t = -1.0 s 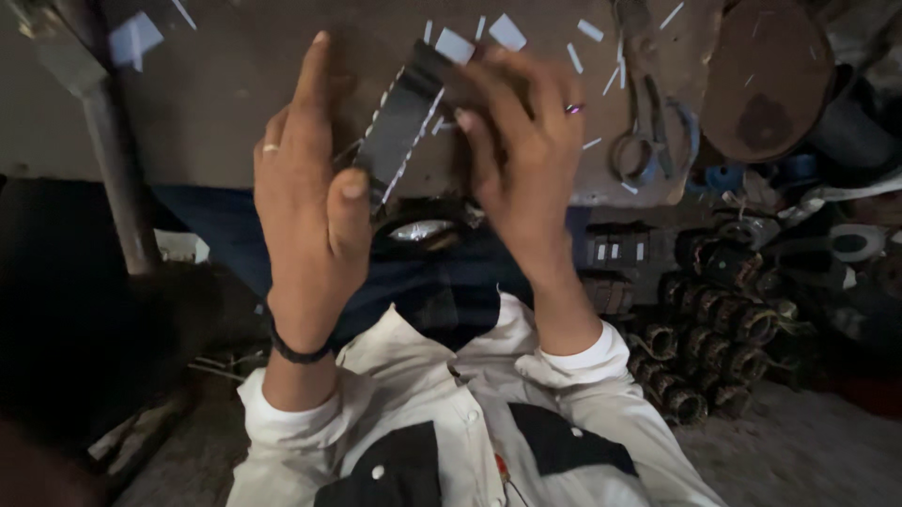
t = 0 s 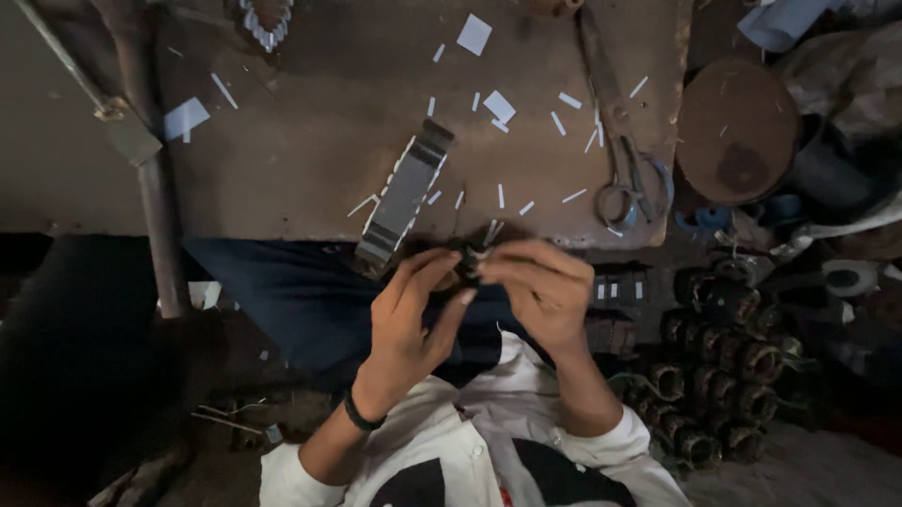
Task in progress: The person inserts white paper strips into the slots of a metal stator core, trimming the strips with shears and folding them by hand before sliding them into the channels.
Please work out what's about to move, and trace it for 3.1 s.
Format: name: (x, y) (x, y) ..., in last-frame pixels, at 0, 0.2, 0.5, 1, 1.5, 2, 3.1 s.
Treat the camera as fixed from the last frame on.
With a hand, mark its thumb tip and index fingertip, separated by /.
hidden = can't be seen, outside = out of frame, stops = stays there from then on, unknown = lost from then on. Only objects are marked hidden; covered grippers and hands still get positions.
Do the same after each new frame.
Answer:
metal stator core: (404, 197) (404, 197) (404, 197) (404, 197) (404, 197) (405, 200) (434, 129)
small white paper piece: (474, 268) (477, 287) (479, 289) (470, 299) (458, 286) (433, 201) (442, 176)
left hand: (467, 290)/(454, 259) (472, 294)/(467, 280) (470, 296)/(466, 285) (461, 307)/(467, 300) (438, 296)/(445, 285) (347, 288)/(356, 216) (416, 170)/(391, 160)
right hand: (497, 263)/(484, 258) (501, 271)/(484, 271) (496, 275)/(499, 273) (493, 287)/(479, 285) (485, 273)/(469, 274) (445, 212)/(448, 200) (444, 182)/(454, 164)

